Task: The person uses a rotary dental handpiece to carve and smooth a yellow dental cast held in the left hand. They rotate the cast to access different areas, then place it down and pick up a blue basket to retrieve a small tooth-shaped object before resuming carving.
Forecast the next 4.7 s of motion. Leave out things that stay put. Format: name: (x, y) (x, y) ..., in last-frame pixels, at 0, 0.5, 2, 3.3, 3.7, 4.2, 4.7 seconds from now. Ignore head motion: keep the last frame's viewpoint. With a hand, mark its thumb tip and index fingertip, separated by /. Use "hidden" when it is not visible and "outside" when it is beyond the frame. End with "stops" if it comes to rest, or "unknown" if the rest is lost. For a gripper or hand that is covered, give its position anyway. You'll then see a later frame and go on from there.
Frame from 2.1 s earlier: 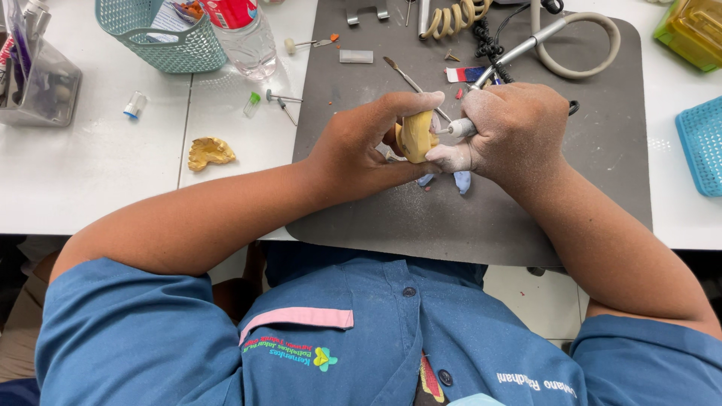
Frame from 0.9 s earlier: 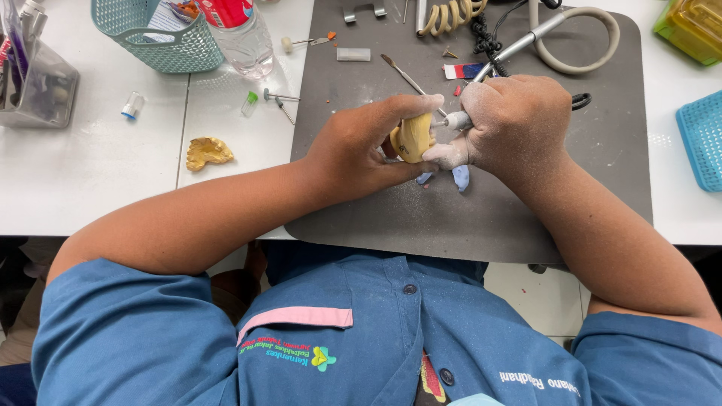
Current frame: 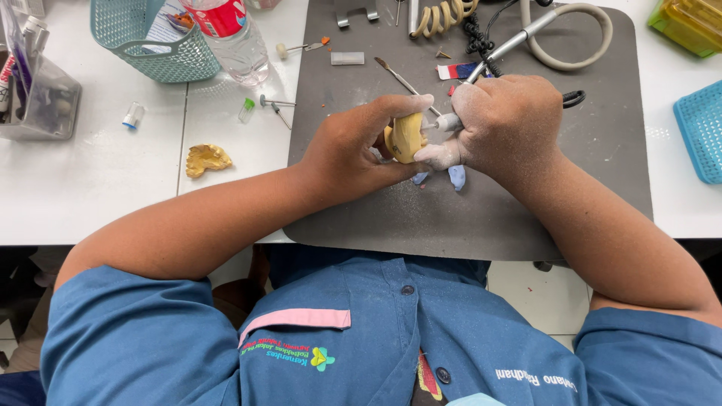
yellow dental cast: (406, 138) (405, 126) (401, 141) (382, 122) (384, 122) (382, 122) (390, 140)
rotary dental handpiece: (452, 121) (467, 117) (468, 150) outside outside outside (532, 45)
left hand: (419, 168)/(427, 100) (426, 165)/(422, 90) (391, 113)/(440, 99) (401, 110)/(414, 100) (405, 122)/(415, 103) (408, 131)/(412, 102) (402, 169)/(409, 112)
right hand: (412, 166)/(473, 120) (414, 153)/(469, 116) (419, 133)/(426, 113) outside outside/(543, 29) outside/(553, 47) (527, 54)/(534, 88)

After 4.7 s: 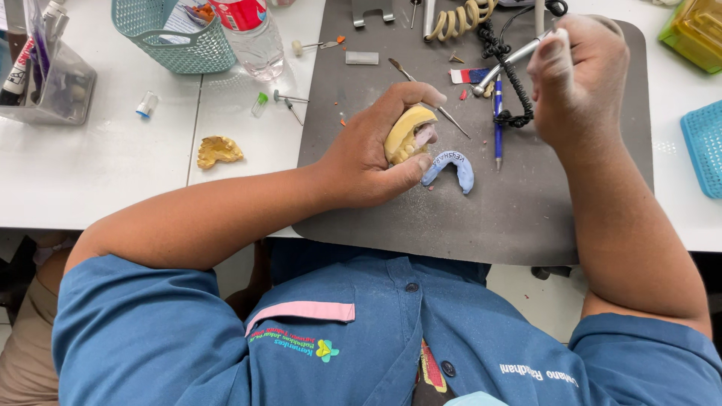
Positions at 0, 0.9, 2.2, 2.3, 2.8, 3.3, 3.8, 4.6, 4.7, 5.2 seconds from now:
yellow dental cast: (410, 133) (423, 129) (424, 151) stops
rotary dental handpiece: (553, 45) (517, 51) (474, 138) stops
left hand: (420, 163)/(431, 106) (421, 140)/(445, 92) (438, 194)/(450, 113) (438, 195)/(450, 114) stops
right hand: (550, 53)/(550, 89) (503, 64)/(502, 67) (427, 176)/(488, 143) stops

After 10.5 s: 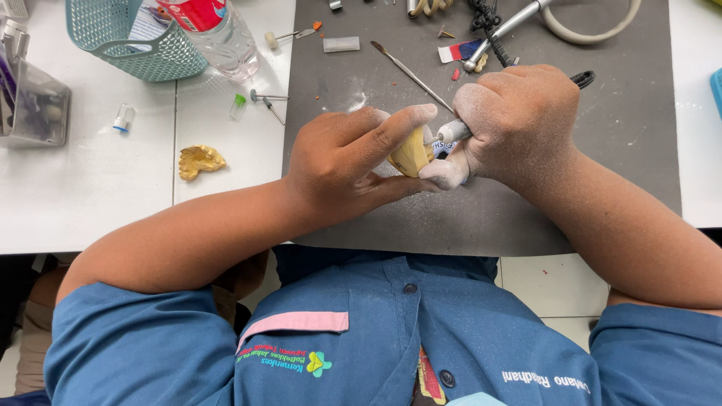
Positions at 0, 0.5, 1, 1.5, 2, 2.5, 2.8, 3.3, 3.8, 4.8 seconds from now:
right hand: (412, 178)/(482, 130) (408, 166)/(470, 123) (421, 159)/(479, 128) (408, 159)/(477, 125) (414, 153)/(474, 126) (408, 186)/(484, 128) (413, 187)/(488, 133) (407, 184)/(482, 126) (407, 187)/(484, 128) (405, 149)/(481, 124)

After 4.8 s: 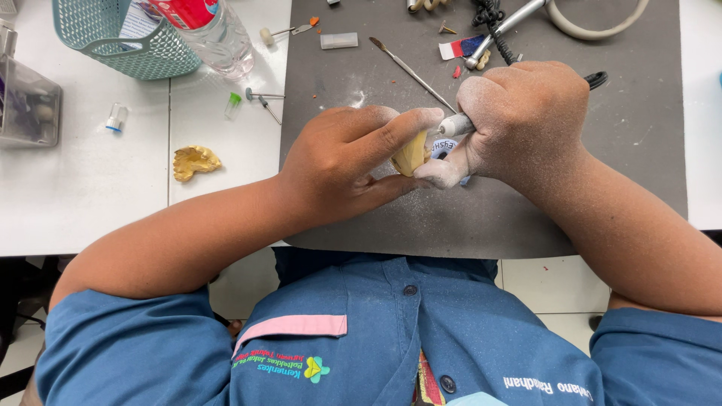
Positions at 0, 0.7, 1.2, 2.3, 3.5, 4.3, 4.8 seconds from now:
yellow dental cast: (411, 152) (412, 153) (412, 152) (411, 149) (403, 127) (379, 112) (360, 108)
rotary dental handpiece: (458, 124) (460, 122) (459, 124) (459, 122) (475, 96) (499, 59) (498, 65)
left hand: (419, 182)/(435, 115) (420, 183)/(436, 114) (417, 182)/(436, 113) (418, 178)/(435, 112) (418, 169)/(416, 68) (348, 108)/(397, 47) (341, 60)/(396, 78)
right hand: (408, 149)/(486, 123) (408, 152)/(488, 124) (414, 163)/(489, 128) (411, 151)/(481, 122) (414, 153)/(491, 106) (458, 71)/(490, 86) (455, 76)/(487, 89)

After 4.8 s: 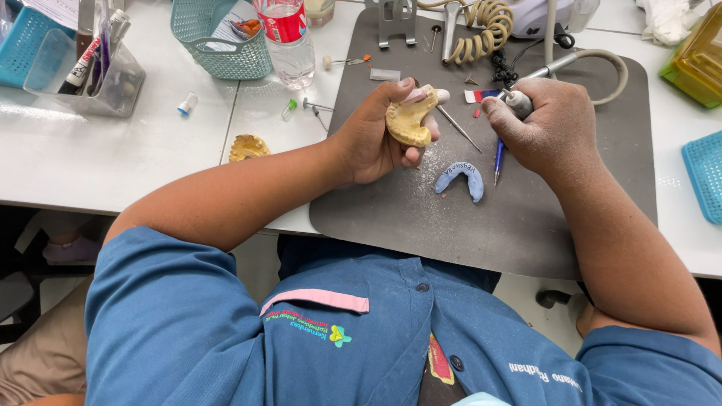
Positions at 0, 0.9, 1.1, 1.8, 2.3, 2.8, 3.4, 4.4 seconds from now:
yellow dental cast: (411, 118) (411, 82) (400, 104) (397, 98) (390, 102) stops
rotary dental handpiece: (519, 103) (515, 107) (514, 109) (518, 110) (522, 107) (516, 102) (487, 107) (474, 157)
left hand: (408, 78)/(440, 102) (393, 105)/(418, 61) (380, 118)/(419, 82) (390, 126)/(415, 71) (385, 129)/(399, 77) (383, 133)/(391, 82) (389, 130)/(391, 83) (388, 139)/(393, 86)
right hand: (486, 106)/(508, 121) (484, 111)/(502, 126) (484, 112)/(502, 124) (486, 113)/(504, 124) (486, 110)/(502, 122) (490, 111)/(505, 118) (478, 126)/(487, 115) (465, 192)/(476, 164)

